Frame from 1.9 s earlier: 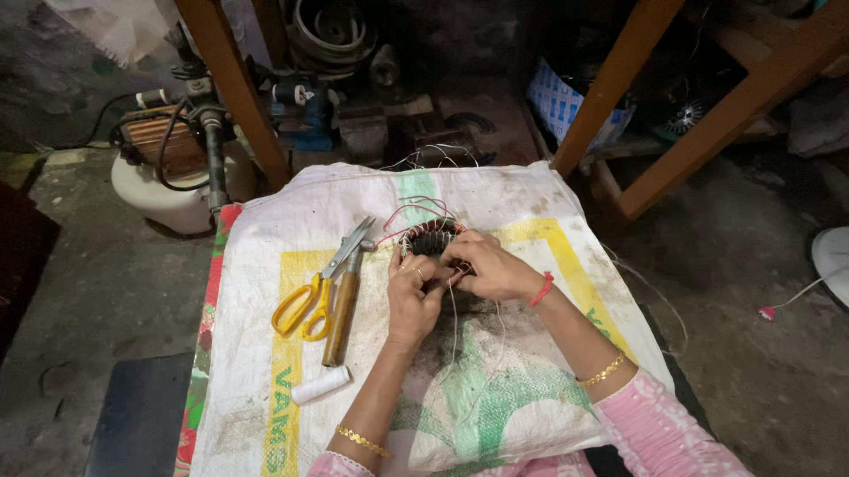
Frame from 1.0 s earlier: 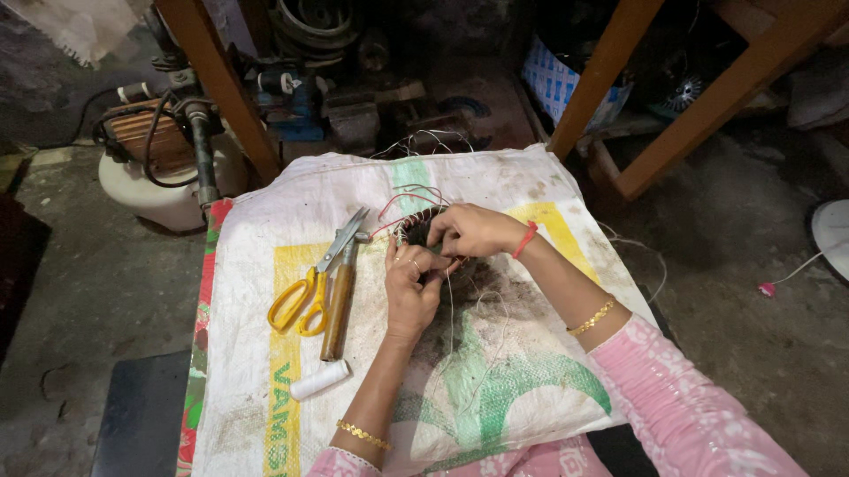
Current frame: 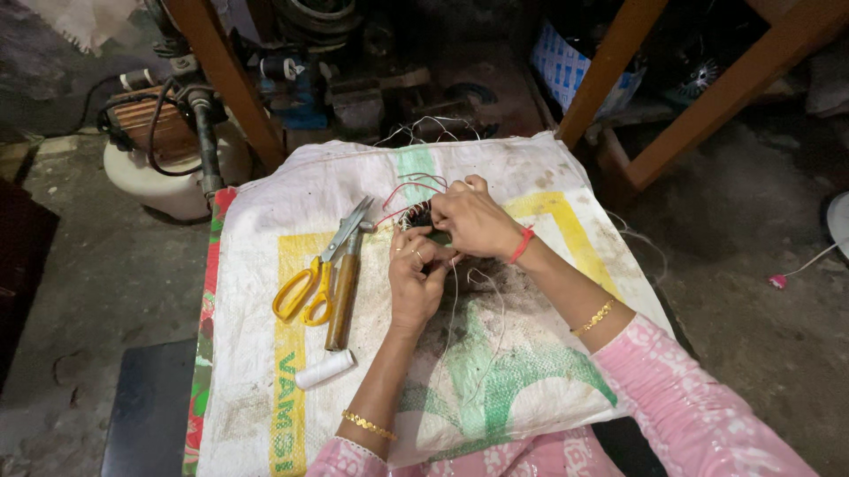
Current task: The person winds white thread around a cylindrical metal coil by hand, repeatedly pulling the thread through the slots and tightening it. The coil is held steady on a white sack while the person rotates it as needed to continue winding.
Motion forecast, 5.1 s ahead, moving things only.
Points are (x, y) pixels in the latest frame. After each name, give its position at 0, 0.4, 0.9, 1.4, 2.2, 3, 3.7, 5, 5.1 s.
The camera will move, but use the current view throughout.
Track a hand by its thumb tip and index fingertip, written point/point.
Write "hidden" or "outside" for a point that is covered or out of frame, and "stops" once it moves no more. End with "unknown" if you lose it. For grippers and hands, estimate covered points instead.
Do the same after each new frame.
cylindrical metal coil with red leads: (426, 223) (444, 238) stops
length of white thread: (456, 294) (460, 287) (467, 279) (469, 281) (473, 274) (486, 273) (479, 258) stops
thin copper wire needle: hidden hidden (497, 243) (504, 256) (485, 283) hidden hidden (594, 274) (594, 274)
left hand: (452, 259)/(450, 257) (453, 262)/(451, 254) (458, 261)/(451, 256) (453, 263)/(450, 261) (454, 261)/(450, 256) (451, 261)/(447, 257) (454, 259)/(446, 256) (464, 266)/(450, 246) (454, 254)/(437, 234)
right hand: (437, 236)/(444, 226) (506, 146)/(501, 154) (521, 243)/(522, 244) (532, 251)/(535, 253) (493, 271)/(492, 257) (515, 298)/(495, 283) (595, 302)/(612, 269) (492, 243)/(479, 250) (478, 252)/(474, 258)

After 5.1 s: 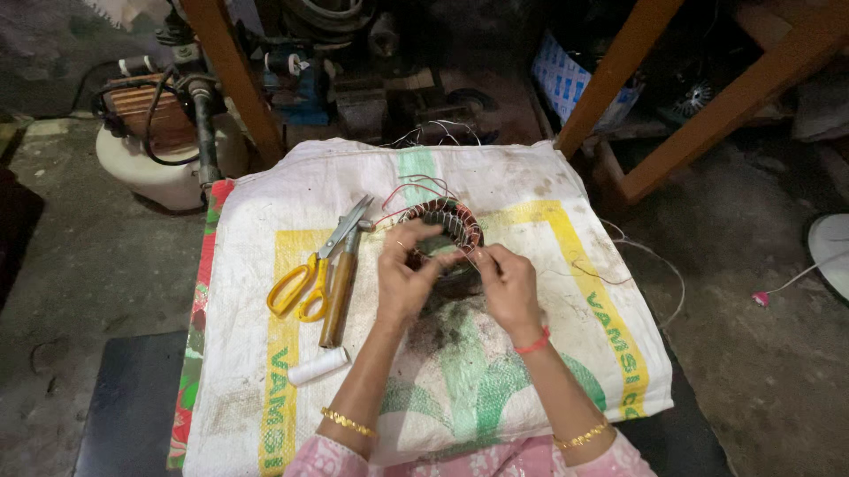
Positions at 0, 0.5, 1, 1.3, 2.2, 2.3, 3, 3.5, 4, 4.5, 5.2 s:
length of white thread: (472, 261) (465, 258) (458, 277) (460, 280) (453, 277) (455, 288) (458, 268) (459, 261) (460, 273) (434, 309) (462, 296)
left hand: (455, 255)/(439, 234) (421, 239)/(402, 229) (428, 229)/(438, 209) (418, 251)/(429, 212) (436, 281)/(438, 265) (435, 282)/(439, 264) (440, 279)/(438, 265) stops
right hand: (479, 254)/(474, 260) (464, 260)/(470, 270) (439, 285)/(440, 288) (441, 287)/(445, 288) (443, 283)/(447, 291) (448, 292)/(448, 298) (458, 272)/(469, 275) (459, 267)/(473, 263) (447, 274)/(457, 286) (417, 434)/(426, 403) (438, 467)/(429, 396)

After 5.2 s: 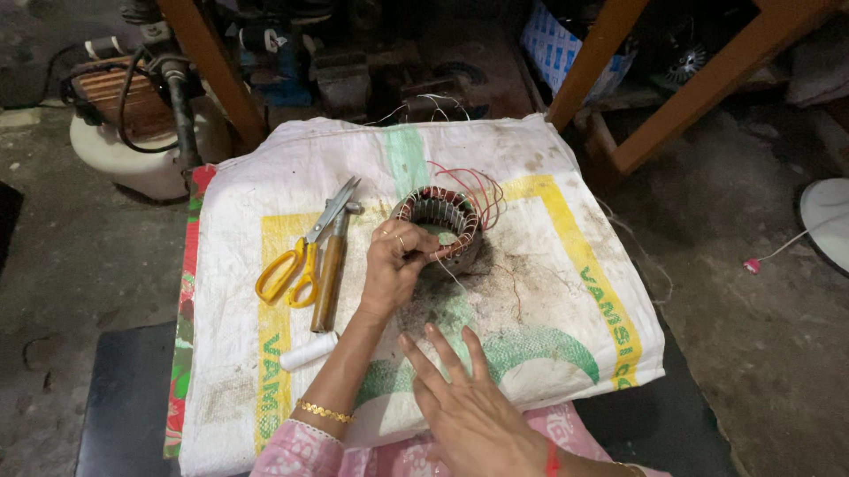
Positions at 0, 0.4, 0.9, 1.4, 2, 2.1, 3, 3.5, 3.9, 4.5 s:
length of white thread: (452, 276) (449, 276) (452, 279) (463, 270) (461, 266) (459, 269) (446, 260) (443, 252) (471, 281) (466, 270)
thin copper wire needle: (516, 291) (513, 280) (510, 291) (490, 278) (472, 283) (470, 283) hidden hidden hidden hidden
right hand: (433, 445)/(421, 376) (505, 304)/(521, 298) (512, 296)/(514, 299) (502, 276)/(500, 287) (485, 285)/(484, 298) (484, 281)/(483, 295) (446, 263)/(458, 268) (446, 259)/(442, 234) (447, 263)/(438, 241) (438, 236)/(431, 237)

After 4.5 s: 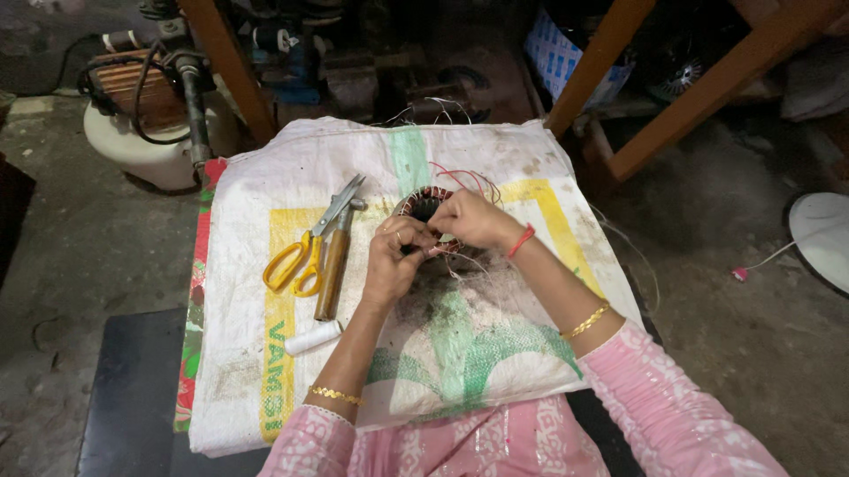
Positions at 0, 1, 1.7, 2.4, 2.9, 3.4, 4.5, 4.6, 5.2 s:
length of white thread: (463, 264) (463, 262) (470, 243) (460, 245) (457, 247) (442, 272) (471, 245) (470, 246) (460, 250)
thin copper wire needle: hidden hidden (507, 215) (482, 228) (479, 230) hidden (619, 233) (566, 229) (487, 244)
right hand: (437, 230)/(431, 231) (441, 217)/(444, 218) (527, 207)/(536, 213) (492, 219)/(500, 218) (488, 224)/(496, 225) (467, 263)/(471, 267) (660, 238)/(655, 240) (600, 234)/(598, 232) (502, 238)/(505, 244)

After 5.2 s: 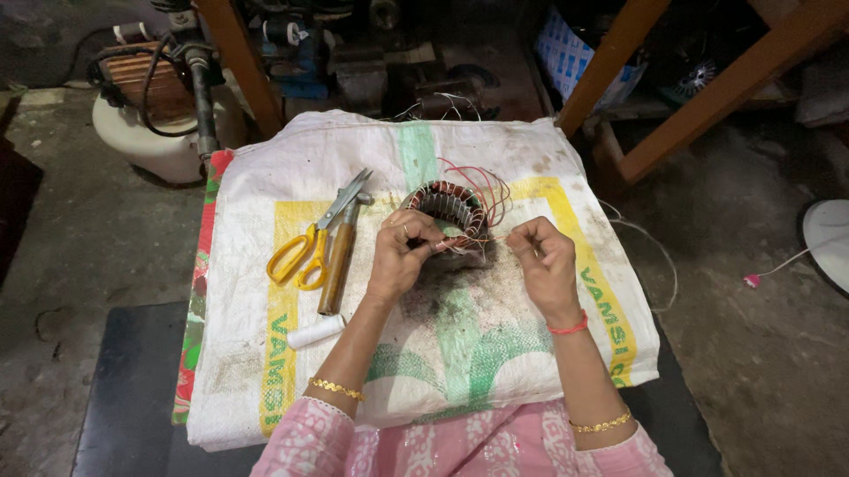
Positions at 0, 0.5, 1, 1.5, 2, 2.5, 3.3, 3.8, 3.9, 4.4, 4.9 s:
length of white thread: (467, 246) (467, 248) (454, 268) (435, 280) (418, 266) (428, 262) (434, 262) (464, 270) (469, 268) (460, 242) (455, 244)
thin copper wire needle: (495, 241) (490, 239) (474, 256) (435, 277) (383, 304) (368, 318) hidden hidden hidden hidden (536, 314)
right hand: (510, 235)/(513, 242) (503, 232)/(507, 238) (478, 252)/(483, 262) (434, 284)/(436, 288) (396, 296)/(403, 289) (389, 319)/(382, 303) (372, 322)/(372, 315) (541, 471)/(546, 457) (590, 474)/(579, 461) (455, 271)/(483, 241) (454, 256)/(468, 254)

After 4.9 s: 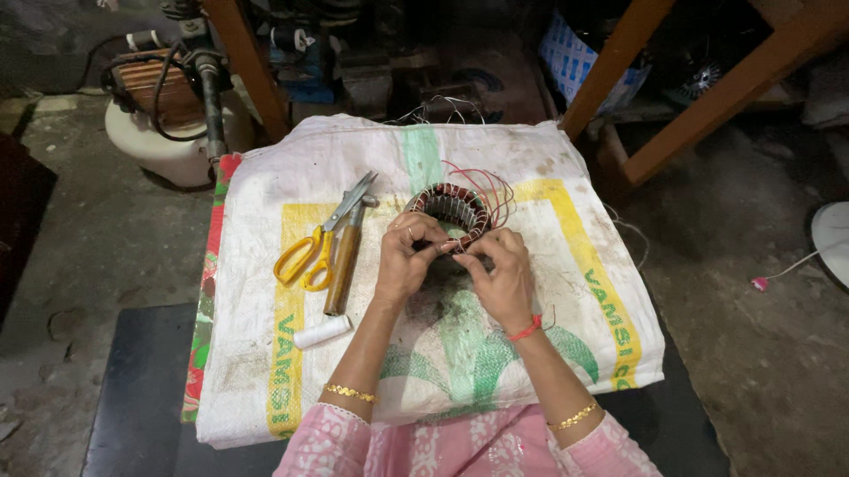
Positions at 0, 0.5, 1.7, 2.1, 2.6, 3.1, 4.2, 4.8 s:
length of white thread: (460, 245) (468, 252) (462, 253) (472, 237) (462, 257) (472, 244) (479, 234) (472, 238)
thin copper wire needle: (552, 318) (552, 318) (552, 318) (552, 318) (552, 318) (552, 318) (552, 318) (530, 308)
right hand: (459, 257)/(473, 255) (472, 263)/(472, 272) (448, 287)/(439, 288) (489, 179)/(480, 196) (453, 287)/(447, 290) (496, 211)/(486, 223) (544, 240)/(548, 236) (524, 320)/(520, 314)

